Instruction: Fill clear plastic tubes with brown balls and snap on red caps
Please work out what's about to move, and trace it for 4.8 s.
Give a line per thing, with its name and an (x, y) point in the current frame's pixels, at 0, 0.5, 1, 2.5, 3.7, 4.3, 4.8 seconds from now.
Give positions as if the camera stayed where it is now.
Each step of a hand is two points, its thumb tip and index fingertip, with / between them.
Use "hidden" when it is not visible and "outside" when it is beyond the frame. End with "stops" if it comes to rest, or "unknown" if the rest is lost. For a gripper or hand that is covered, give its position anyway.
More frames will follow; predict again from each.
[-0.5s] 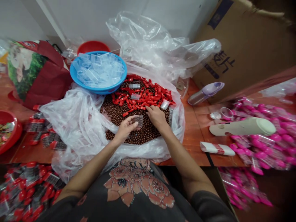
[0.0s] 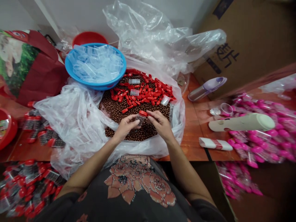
clear plastic tube: (141, 120) (141, 123) (137, 130) (133, 135) hidden hidden hidden
red plastic cap: (143, 113) (144, 118) (145, 125) (133, 129) hidden hidden hidden
left hand: (140, 121)/(141, 116) (142, 125)/(143, 118) (139, 119)/(144, 117) (129, 121)/(134, 118) (110, 95)/(112, 95) (126, 107)/(126, 109) (72, 92)/(74, 94)
right hand: (149, 117)/(145, 111) (152, 125)/(146, 119) (145, 127)/(146, 121) (129, 137)/(133, 128) (134, 133)/(131, 125) (134, 135)/(130, 127) (129, 129)/(126, 122)

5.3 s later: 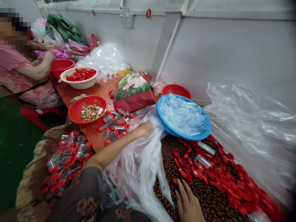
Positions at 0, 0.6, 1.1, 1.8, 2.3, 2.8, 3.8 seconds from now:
clear plastic tube: (259, 218) (259, 218) (259, 218) (259, 218) (259, 218) (259, 218) (198, 201)
left hand: (152, 125)/(151, 123) (149, 112)/(146, 110) (145, 106)/(146, 106) (129, 120)/(129, 119) (125, 129)/(126, 123) (149, 149)/(151, 146) (205, 211)/(202, 202)
right hand: (176, 194)/(176, 180) (177, 196)/(176, 181) (176, 192)/(177, 179) (178, 192)/(176, 180) (144, 159)/(141, 152) (182, 198)/(177, 188) outside/(215, 205)

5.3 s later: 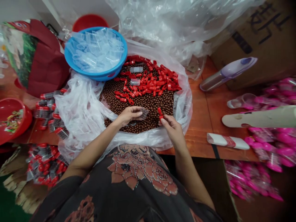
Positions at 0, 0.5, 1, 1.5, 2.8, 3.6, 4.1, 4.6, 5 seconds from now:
clear plastic tube: (143, 113) (140, 116) (142, 119) (139, 120) (132, 126) (132, 127) (131, 128) hidden hidden
red plastic cap: (160, 113) (152, 111) (138, 114) (136, 113) (132, 121) (132, 121) (130, 122) hidden hidden
left hand: (143, 114)/(144, 110) (139, 120)/(141, 112) (141, 123)/(144, 116) (133, 115)/(138, 116) (128, 113)/(135, 112) (130, 114)/(136, 113) (128, 115)/(134, 113) (42, 80)/(41, 80) (124, 100)/(125, 101)
right hand: (161, 119)/(160, 114) (152, 116)/(151, 110) (146, 119)/(143, 114) (136, 126)/(139, 111) (131, 130)/(130, 117) (128, 136)/(130, 116) (126, 134)/(127, 118) (137, 91)/(135, 88) (133, 87)/(134, 82)

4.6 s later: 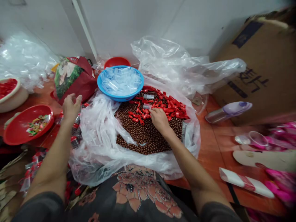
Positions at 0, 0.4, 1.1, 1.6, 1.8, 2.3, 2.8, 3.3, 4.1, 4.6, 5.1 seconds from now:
clear plastic tube: (148, 107) (148, 108) (139, 130) (157, 130) (158, 132) (157, 135) (157, 137) (155, 142) (152, 145) stops
red plastic cap: hidden hidden (156, 122) (175, 134) (170, 131) (159, 128) (156, 130) (152, 133) (151, 137) stops
left hand: (83, 96)/(81, 95) (140, 120)/(140, 121) (140, 130)/(141, 129) (155, 130)/(156, 129) (156, 132)/(157, 130) (155, 138)/(157, 133) (157, 138)/(157, 133) (151, 132)/(155, 135) (151, 131)/(153, 140) (150, 133)/(155, 135) (150, 132)/(153, 134)
right hand: (151, 114)/(148, 111) (147, 110)/(148, 106) (156, 124)/(157, 118) (175, 139)/(175, 132) (171, 135)/(171, 129) (164, 133)/(162, 128) (154, 141)/(161, 127) (149, 145)/(156, 131) (146, 151)/(150, 133) (153, 142)/(150, 137) (145, 150)/(147, 134)

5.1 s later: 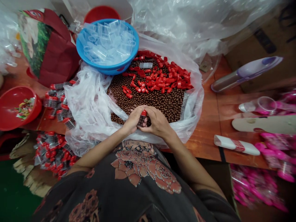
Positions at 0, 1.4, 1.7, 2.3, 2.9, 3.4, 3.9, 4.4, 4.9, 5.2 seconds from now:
clear plastic tube: (143, 120) (139, 122) (139, 121) (115, 111) hidden hidden hidden hidden hidden hidden
red plastic cap: (144, 113) (141, 115) (140, 114) (113, 105) hidden hidden hidden hidden hidden hidden
clear plastic tube: (146, 65) (146, 65) (146, 65) (146, 65) (146, 65) (147, 64) (140, 107) (128, 112) (144, 105) (146, 109)
clear plastic tube: hidden hidden hidden hidden hidden hidden (144, 111) (154, 74) (148, 58) (148, 58)
right hand: (140, 125)/(141, 109) (139, 126)/(139, 110) (137, 127)/(139, 109) (135, 125)/(136, 106) (130, 101)/(126, 96) (151, 103)/(147, 103) (146, 109)/(143, 102) (158, 94)/(156, 83) unknown

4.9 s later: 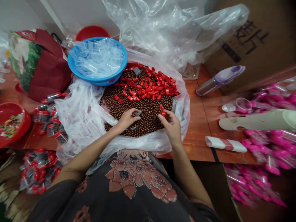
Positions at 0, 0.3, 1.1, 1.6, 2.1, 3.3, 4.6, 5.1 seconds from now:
clear plastic tube: (137, 113) (139, 117) (153, 113) (153, 113) (152, 112) (153, 111) (154, 114) (156, 113)
red plastic cap: hidden (164, 115) (162, 113) (162, 114) (166, 110) (166, 113) (167, 105) (165, 103)
left hand: (139, 117)/(139, 110) (141, 118)/(143, 115) (152, 115)/(151, 112) (152, 115)/(153, 112) (150, 116)/(152, 110) (151, 112)/(153, 110) (152, 115)/(155, 111) (153, 114)/(156, 112)

